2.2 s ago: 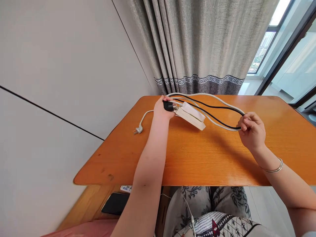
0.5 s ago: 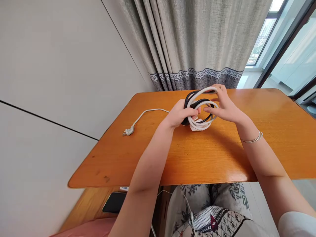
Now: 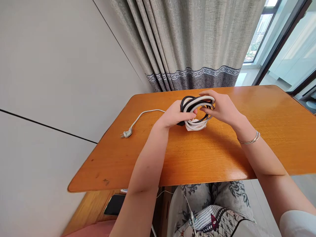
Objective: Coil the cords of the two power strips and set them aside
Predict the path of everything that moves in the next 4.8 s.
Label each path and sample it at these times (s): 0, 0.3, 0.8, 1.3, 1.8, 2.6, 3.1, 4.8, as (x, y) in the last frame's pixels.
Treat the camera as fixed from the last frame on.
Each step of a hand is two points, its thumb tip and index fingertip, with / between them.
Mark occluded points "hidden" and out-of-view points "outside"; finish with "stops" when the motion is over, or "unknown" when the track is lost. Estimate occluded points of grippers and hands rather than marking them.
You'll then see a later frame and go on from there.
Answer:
white power strip with white cord: (197, 126) (196, 127) (200, 126) (200, 127) (202, 134) (209, 133) (204, 141) (206, 151)
yellowed power strip with black cord: hidden hidden hidden hidden hidden (194, 130) hidden (212, 138)
left hand: (196, 116)/(194, 113) (196, 116)/(192, 116) (196, 106)/(193, 92) (200, 115)/(200, 109) (200, 108)/(200, 114) (204, 130)/(204, 84) (187, 119)/(208, 111) (185, 102)/(184, 88)
right hand: (201, 108)/(197, 97) (204, 108)/(199, 89) (202, 103)/(204, 82) (200, 107)/(201, 86) (202, 102)/(198, 98) (218, 85)/(212, 92) (221, 93)/(212, 100) (221, 86)/(214, 99)

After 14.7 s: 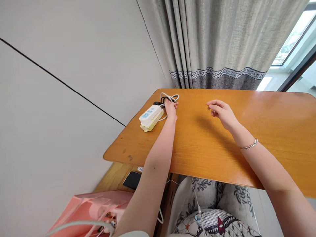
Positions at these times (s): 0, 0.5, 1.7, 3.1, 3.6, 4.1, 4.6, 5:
white power strip with white cord: (150, 114) (191, 112) (195, 117) (196, 113) (200, 113) (205, 106) (205, 107) (206, 108)
yellowed power strip with black cord: (154, 122) (188, 117) (186, 115) (191, 118) stops
left hand: (176, 103)/(170, 96) (214, 118)/(215, 106) (216, 125)/(222, 112) (210, 126)/(213, 125) (210, 129)/(216, 131) (211, 124)/(216, 115) (213, 123)/(214, 123) (213, 123)/(214, 123)
right hand: (209, 106)/(207, 105) (212, 120)/(226, 108) (220, 119)/(229, 110) (227, 120)/(227, 112) (234, 111)/(238, 110) (236, 110)/(235, 112) (234, 114)/(233, 112) (231, 117)/(234, 113)

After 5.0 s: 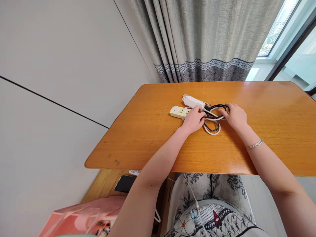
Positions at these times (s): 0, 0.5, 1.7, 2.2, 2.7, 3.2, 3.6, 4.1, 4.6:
yellowed power strip with black cord: (181, 113) (180, 115) (180, 117) (177, 116) (179, 118) (181, 120) (180, 121) (179, 122) (185, 123)
left hand: (203, 117)/(204, 117) (204, 120)/(207, 117) (215, 126)/(215, 120) (207, 117)/(211, 112) (209, 116)/(212, 109) (205, 118)/(204, 112) (204, 118)/(205, 116) (204, 116)/(205, 110) (199, 112)/(196, 104)
right hand: (221, 109)/(224, 105) (222, 109)/(222, 104) (216, 108)/(215, 105) (216, 117)/(210, 113) (220, 109)/(218, 108) (229, 104)/(232, 103) (229, 106)/(230, 104) (230, 109)/(231, 104) (227, 113)/(227, 109)

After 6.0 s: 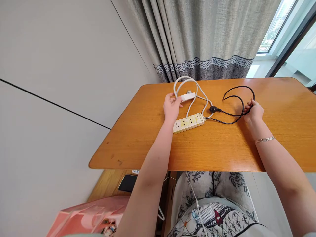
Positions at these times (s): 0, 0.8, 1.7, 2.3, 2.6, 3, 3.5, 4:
white power strip with white cord: (187, 97) (182, 99) (180, 99) (180, 99) (180, 99) (180, 99) (180, 99) hidden
yellowed power strip with black cord: (189, 122) (189, 122) (152, 121) (167, 121) (178, 126) (158, 123) (186, 110) (200, 112)
left hand: (178, 96)/(176, 95) (172, 100)/(166, 93) (169, 93)/(171, 95) (195, 104)/(195, 105) (212, 121)/(208, 123) (186, 102)/(184, 106) (163, 65)/(166, 77) (195, 58)/(198, 72)
right hand: (250, 96)/(252, 103) (266, 104)/(265, 105) (304, 104)/(302, 99) (212, 111)/(212, 98) (228, 98)/(225, 93) (279, 88)/(278, 83) (251, 94)/(250, 84) (217, 90)/(214, 79)

